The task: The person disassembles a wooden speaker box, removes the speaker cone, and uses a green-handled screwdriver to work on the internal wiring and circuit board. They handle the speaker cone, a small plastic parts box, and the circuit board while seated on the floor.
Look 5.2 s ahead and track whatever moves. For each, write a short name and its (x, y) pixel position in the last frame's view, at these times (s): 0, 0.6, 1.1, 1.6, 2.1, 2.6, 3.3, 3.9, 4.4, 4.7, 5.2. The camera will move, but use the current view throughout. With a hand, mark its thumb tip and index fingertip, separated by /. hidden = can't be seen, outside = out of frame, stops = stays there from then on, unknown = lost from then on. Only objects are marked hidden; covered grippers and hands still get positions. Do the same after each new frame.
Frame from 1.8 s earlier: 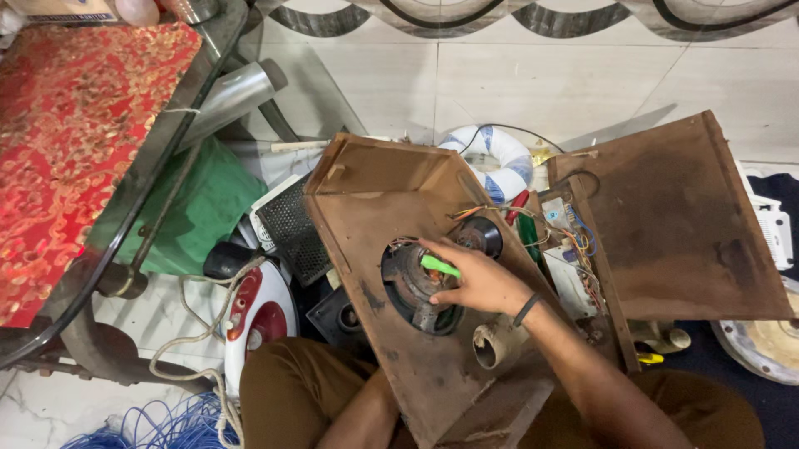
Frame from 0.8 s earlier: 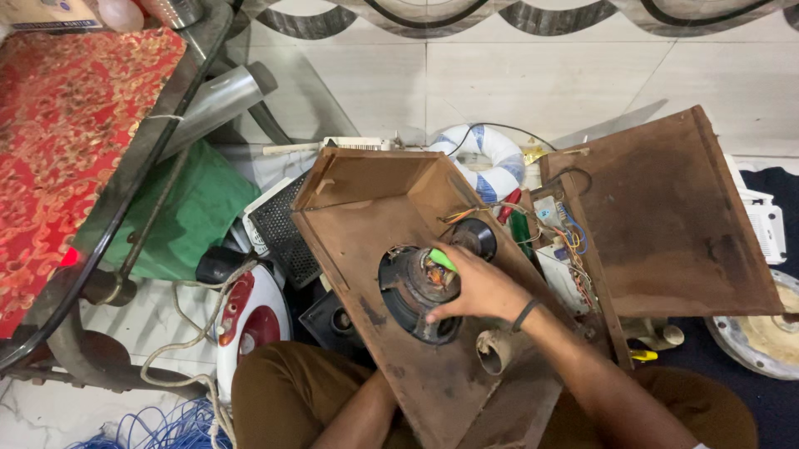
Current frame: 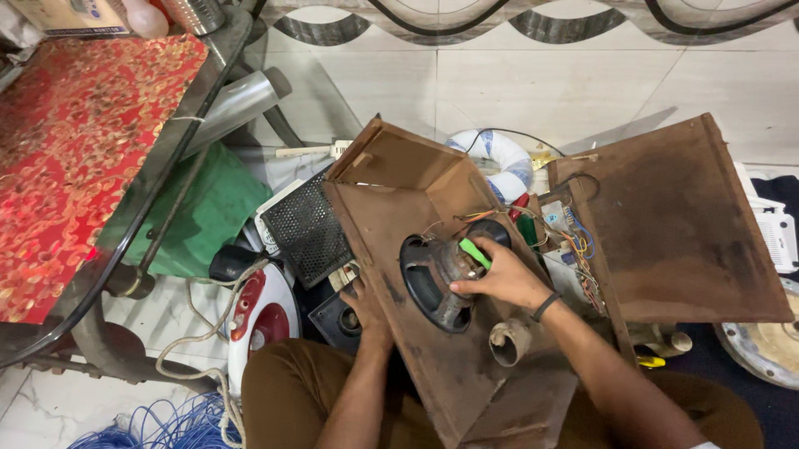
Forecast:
open wooden speaker box: (443, 281) (442, 283) (442, 298) (438, 293) (426, 293) (424, 292) stops
round black speaker driver: (443, 278) (446, 280) (436, 297) (435, 299) (427, 297) (427, 295) (426, 293) stops
green-handled screwdriver: (474, 253) (474, 253) (455, 267) (447, 268) (431, 279) (431, 281) (477, 254) stops
small clear plastic parts box: hidden (341, 267) (389, 239) (404, 237) (393, 248) (385, 245) (372, 246) stops
left hand: (392, 289)/(374, 264) (368, 274)/(323, 263) (404, 255)/(360, 217) (414, 255)/(392, 216) (409, 267)/(384, 228) (400, 262)/(374, 225) (398, 267)/(404, 251) (405, 259)/(404, 254) (418, 298)/(410, 309) (419, 285)/(420, 294) (435, 273)/(435, 275)
right hand: (455, 288)/(463, 244) (454, 289)/(464, 242) (439, 308)/(453, 256) (438, 309)/(443, 250) (439, 320)/(431, 266) (439, 320)/(431, 265) (464, 272)/(458, 249) (476, 258)/(465, 247) stops

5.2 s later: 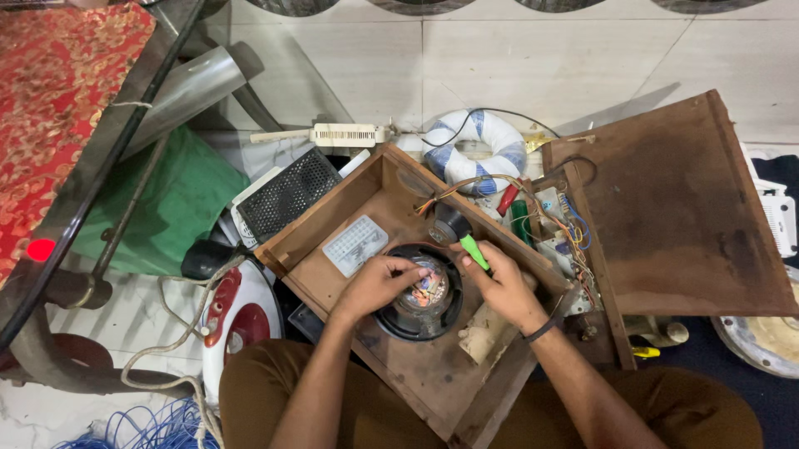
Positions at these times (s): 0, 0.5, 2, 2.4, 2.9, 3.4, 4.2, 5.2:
green-handled screwdriver: (474, 252) (475, 250) (509, 237) (510, 236) (513, 236) (522, 236) (530, 232) (527, 233)
left hand: (424, 274)/(424, 275) (427, 273)/(426, 259) (426, 320)/(423, 242) (420, 321)/(424, 237) (423, 324)/(422, 240) (434, 269)/(432, 248) (462, 250)/(460, 234) (464, 241)/(460, 237)
right hand: (464, 260)/(455, 249) (466, 258)/(456, 247) (493, 236)/(475, 238) (494, 235)/(476, 236) (496, 234)/(476, 236) (501, 232)/(494, 227) (511, 225)/(503, 222) (508, 224)/(503, 225)

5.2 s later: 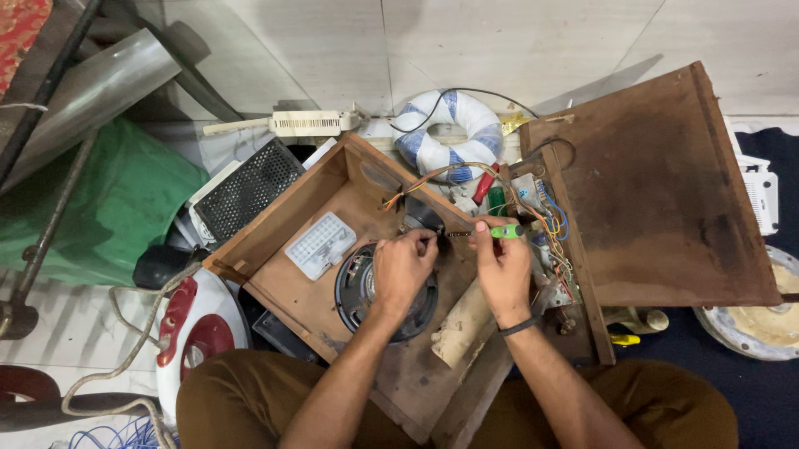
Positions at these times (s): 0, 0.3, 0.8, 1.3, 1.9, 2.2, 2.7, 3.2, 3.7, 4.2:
green-handled screwdriver: (502, 232) (501, 234) (495, 235) (496, 235) (493, 234) (496, 234) (497, 232) (503, 224) (473, 228) (474, 231)
left hand: (435, 240)/(432, 236) (402, 227)/(398, 226) (400, 230)/(396, 216) (397, 225)/(392, 220) (399, 228)/(395, 226) (399, 230)/(395, 227) (396, 224)/(390, 216) (304, 231)/(271, 198) (277, 199)/(273, 185) (280, 189)/(277, 176)
right hand: (481, 223)/(476, 223) (478, 224)/(475, 226) (472, 228)/(466, 227) (473, 227)/(465, 228) (471, 226)/(464, 226) (473, 227)/(465, 227) (473, 225)/(466, 225) (486, 225)/(475, 225) (472, 247)/(486, 226) (473, 251)/(490, 233)

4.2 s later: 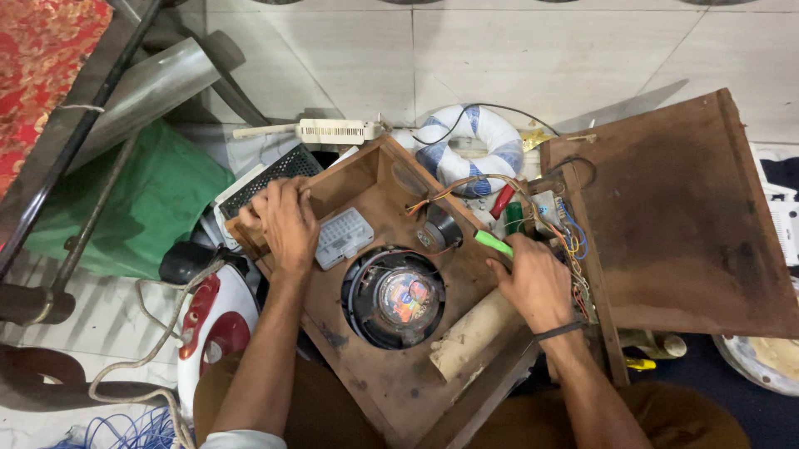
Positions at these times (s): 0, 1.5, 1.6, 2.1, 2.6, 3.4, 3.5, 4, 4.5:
open wooden speaker box: (393, 289) (398, 290) (398, 289) (393, 289) (394, 289) (394, 281) (397, 281) (410, 251) (424, 240)
round black speaker driver: (395, 298) (405, 298) (406, 297) (405, 296) (407, 293) (411, 287) (411, 284) (429, 252) (431, 245)
green-handled screwdriver: (493, 243) (495, 242) (496, 241) (503, 240) (491, 240) (516, 237) (516, 234) (533, 194) (521, 192)
left hand: (307, 192)/(305, 180) (420, 322)/(402, 255) (421, 320)/(400, 253) (421, 320)/(398, 249) (420, 313)/(402, 246) (426, 310)/(404, 238) (426, 305)/(404, 235) (439, 268)/(415, 197) (424, 273)/(421, 205)
right hand: (491, 262)/(509, 246) (488, 260)/(507, 245) (488, 260)/(507, 244) (494, 259)/(514, 239) (486, 258)/(505, 244) (500, 251)/(522, 231) (499, 247)/(522, 227) (513, 218)/(542, 206) (509, 220)/(539, 218)

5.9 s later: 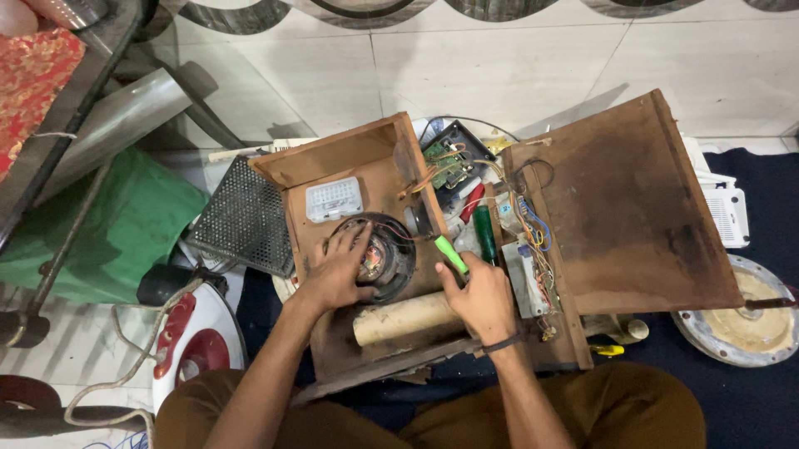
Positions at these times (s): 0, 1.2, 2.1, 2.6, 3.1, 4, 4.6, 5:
green-handled screwdriver: (451, 254) (472, 189) (463, 192) (495, 194) (505, 196) (490, 225) (491, 234) (493, 233)
black panel with green circuit board: (454, 160) (452, 163) (445, 166) (481, 165) (489, 168) (476, 192) (482, 198) (484, 196)
thin wooden strip: hidden (402, 273) (389, 234) (395, 234) (408, 241) (394, 248) (399, 246) (383, 271)
left hand: (375, 296)/(367, 223) (384, 256)/(408, 222) (447, 260)/(428, 277) (445, 257)/(427, 273) (462, 269)/(444, 285) (452, 265)/(435, 282) (459, 261)/(437, 277) (322, 247)/(315, 254)
right hand: (438, 264)/(457, 267) (460, 196)/(465, 205) (447, 195)/(459, 192) (485, 194)/(495, 188) (495, 199)/(505, 195) (470, 227)/(479, 224) (474, 235)/(478, 235) (475, 233)/(479, 224)

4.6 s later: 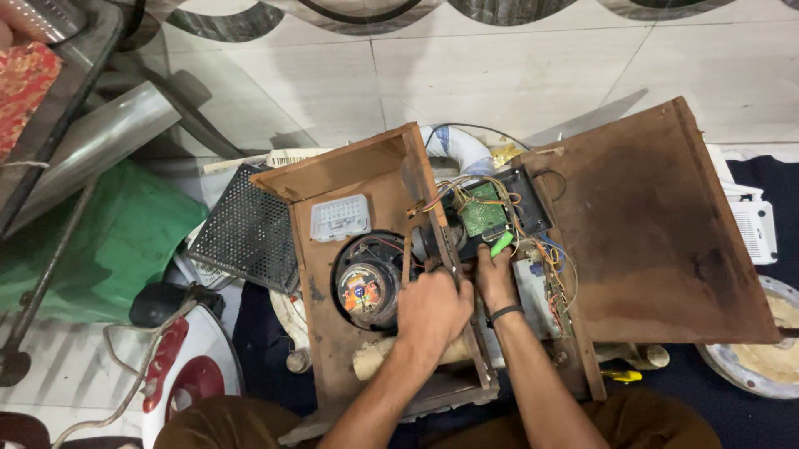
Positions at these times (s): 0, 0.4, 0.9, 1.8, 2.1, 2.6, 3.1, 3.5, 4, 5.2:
open wooden speaker box: (375, 274) (379, 272) (382, 268) (370, 265) (370, 265) (373, 269) (381, 273) (384, 277) (389, 277) (390, 280)
thin wooden strip: (407, 268) (389, 298) stops
left hand: (469, 280)/(446, 295) (325, 263)/(319, 269) (322, 283)/(298, 299) (301, 270)/(301, 288) (298, 274)/(300, 289) (303, 282)/(314, 295) (315, 290)/(321, 300) (317, 295)/(316, 304) (323, 291)/(317, 297) (316, 274)/(329, 288)
right hand: (483, 246)/(487, 246) (484, 244)/(489, 233) (484, 238)/(483, 227) (473, 244)/(475, 230) (471, 242)/(466, 240) (472, 243)/(466, 241) (479, 241)/(475, 234) (482, 241)/(480, 234) (479, 237)/(481, 223) (473, 263)/(472, 262)

